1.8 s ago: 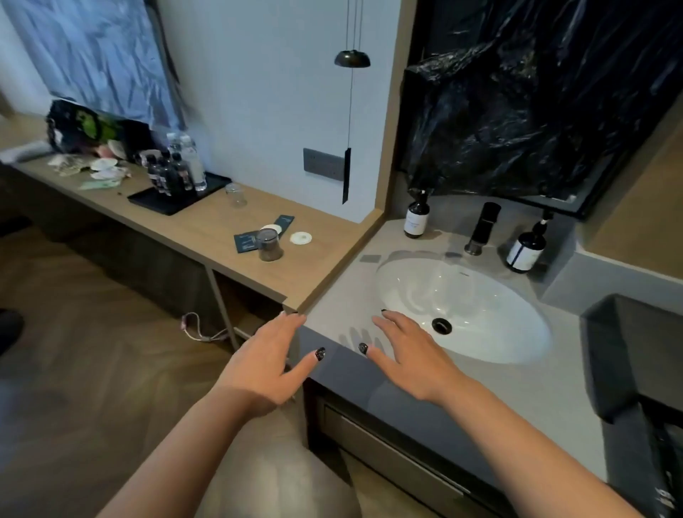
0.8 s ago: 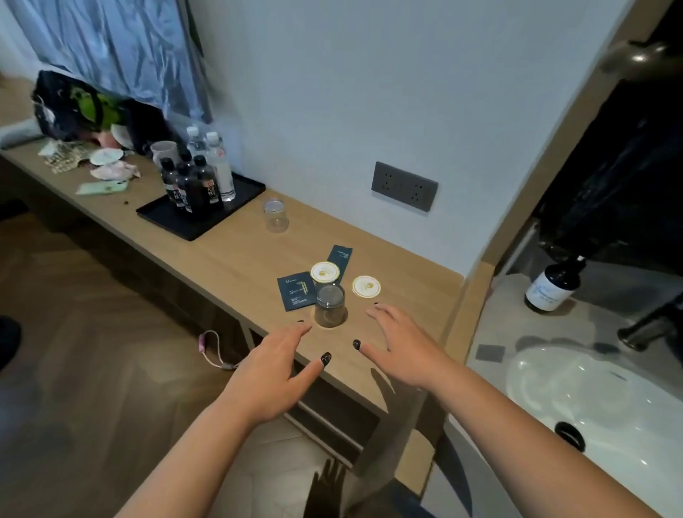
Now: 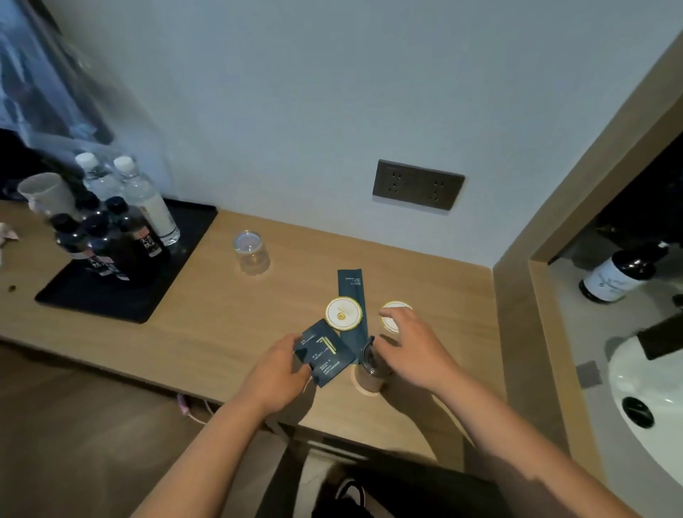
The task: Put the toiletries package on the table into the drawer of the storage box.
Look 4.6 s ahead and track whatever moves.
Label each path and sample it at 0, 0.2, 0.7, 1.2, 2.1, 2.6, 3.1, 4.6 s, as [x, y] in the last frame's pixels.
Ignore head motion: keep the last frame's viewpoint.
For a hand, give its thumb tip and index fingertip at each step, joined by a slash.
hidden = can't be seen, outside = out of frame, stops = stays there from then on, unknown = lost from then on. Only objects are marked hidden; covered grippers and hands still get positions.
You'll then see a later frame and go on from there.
square teal toiletry packet: [324, 351] [325, 350] [336, 372] [324, 359] [292, 282] [321, 252] [445, 359] outside
long teal toiletry packet: [353, 310] [353, 310] [353, 310] [352, 312] [361, 281] [346, 229] [436, 265] hidden
left hand: [310, 363]/[307, 333] [307, 354]/[303, 331] [330, 342]/[317, 309] [314, 332]/[303, 311] [271, 260]/[277, 241] [301, 234]/[308, 224] [410, 299]/[419, 300] outside
right hand: [375, 335]/[376, 307] [374, 318]/[377, 295] [358, 300]/[370, 287] [347, 291]/[361, 290] [361, 256]/[365, 257] [363, 192]/[362, 187] [444, 261]/[450, 246] unknown

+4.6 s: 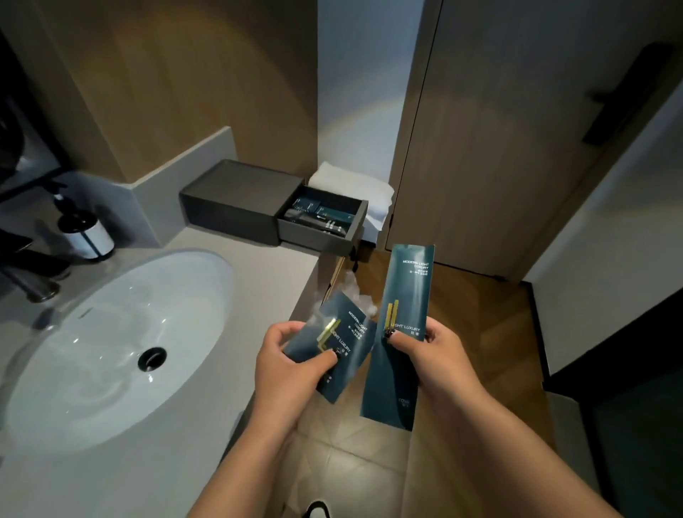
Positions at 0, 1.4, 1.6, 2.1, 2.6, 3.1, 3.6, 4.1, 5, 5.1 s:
square teal toiletry packet: [332, 342] [326, 205] [308, 199] [298, 190] [292, 196] [295, 199] [317, 206] [315, 203] [307, 208] [306, 207]
long teal toiletry packet: [399, 335] [379, 200] [353, 196] [325, 190] [309, 194] [314, 205] [327, 213] stops
left hand: [341, 354]/[311, 325] [325, 203]/[319, 199] [307, 197]/[301, 194] [297, 191]/[291, 186] [296, 199]/[291, 197] [300, 203]/[292, 198] [317, 212]/[307, 207] [328, 211]/[298, 199] [314, 225]/[293, 218] [315, 222]/[294, 217]
right hand: [388, 331]/[391, 318] [373, 193]/[369, 190] [360, 195]/[360, 186] [334, 186]/[330, 182] [315, 192]/[312, 193] [345, 210]/[318, 206] [338, 194]/[320, 182] [348, 198]/[334, 189] stops

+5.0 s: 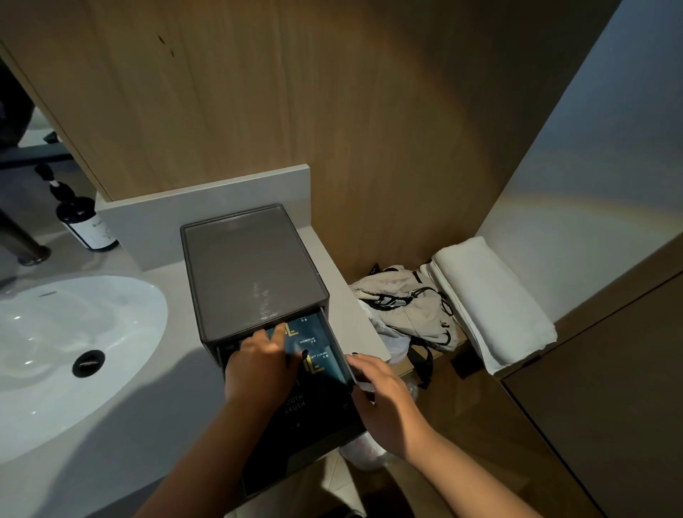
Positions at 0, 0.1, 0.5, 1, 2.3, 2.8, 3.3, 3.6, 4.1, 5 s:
dark gray storage box drawer: [299, 401] [299, 401] [299, 401] [299, 401] [299, 401] [299, 401] [299, 401] [292, 392] [291, 379] [282, 348]
left hand: [293, 370]/[276, 340] [296, 371]/[277, 340] [292, 364]/[273, 350] [208, 443]/[156, 387] outside outside [244, 492]/[208, 402] [292, 482]/[269, 406] [281, 457]/[210, 380] [263, 380]/[241, 322]
right hand: [356, 384]/[342, 352] [355, 385]/[342, 350] [340, 359]/[333, 320] [244, 394]/[222, 339] outside outside/[20, 474] [284, 428]/[295, 361] [319, 459]/[332, 361] [321, 432]/[332, 339] [295, 360]/[281, 294]

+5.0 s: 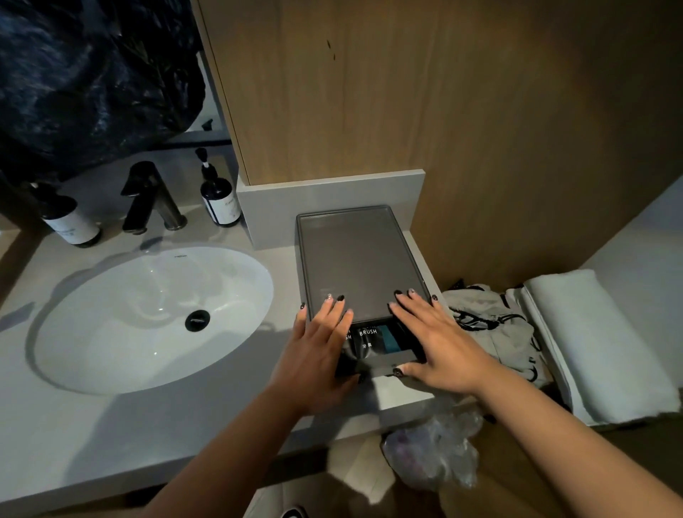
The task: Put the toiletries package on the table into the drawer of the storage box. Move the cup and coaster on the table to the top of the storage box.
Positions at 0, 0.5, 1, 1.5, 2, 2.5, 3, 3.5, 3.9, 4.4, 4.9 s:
dark gray storage box drawer: [376, 347] [369, 333] [377, 329] stops
left hand: [363, 375]/[347, 314] [347, 335]/[356, 308] [344, 354]/[345, 310] [268, 402]/[258, 361] outside outside outside outside outside outside outside
right hand: [394, 363]/[389, 295] [390, 334]/[379, 297] [379, 327]/[376, 288] [309, 379]/[296, 322] [76, 517]/[74, 431] outside outside outside outside outside outside

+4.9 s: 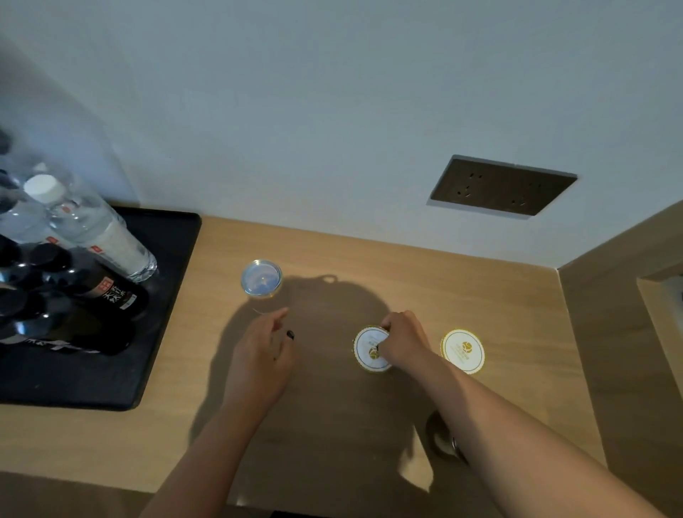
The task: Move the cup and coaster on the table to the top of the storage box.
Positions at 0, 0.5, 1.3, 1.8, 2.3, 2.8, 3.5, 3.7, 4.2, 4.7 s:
clear iridescent glass cup: [264, 285] [261, 283] [345, 308] outside hidden outside outside outside outside outside
round white gold-rimmed coaster: [375, 349] [367, 316] [488, 361] outside hidden outside outside outside outside outside
left hand: [287, 334]/[286, 305] [284, 291]/[227, 264] [354, 301]/[357, 302] unknown
right hand: [380, 347]/[380, 330] [371, 318]/[380, 303] [501, 378]/[513, 342] outside unknown

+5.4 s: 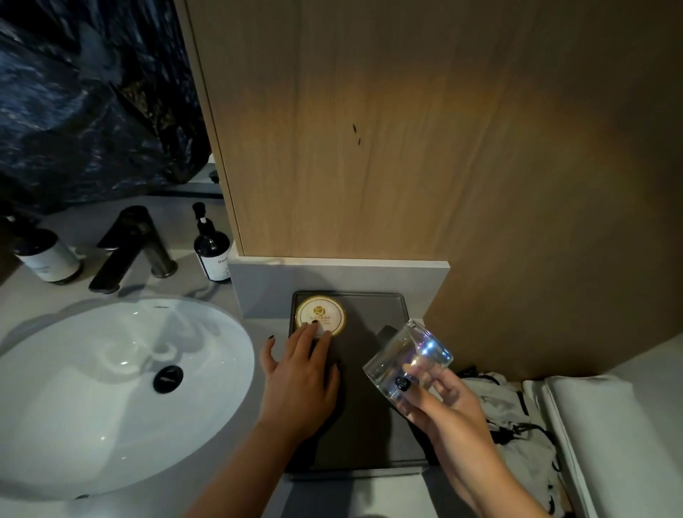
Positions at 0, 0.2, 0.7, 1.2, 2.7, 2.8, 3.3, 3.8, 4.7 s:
clear iridescent glass cup: [408, 363] [402, 363] [392, 328] [349, 283] [323, 299] stops
left hand: [335, 368]/[326, 343] [332, 368]/[324, 336] [328, 379]/[322, 353] [332, 380]/[325, 352] [332, 380]/[326, 353] [331, 380]/[324, 351] [306, 386]/[295, 349] [236, 438]/[212, 393] outside
right hand: [405, 406]/[400, 364] [402, 411]/[395, 362] [375, 349]/[402, 314] [327, 305]/[363, 263] [307, 325]/[330, 271] [308, 324]/[331, 269] [337, 369]/[340, 329] [295, 428]/[298, 363] outside

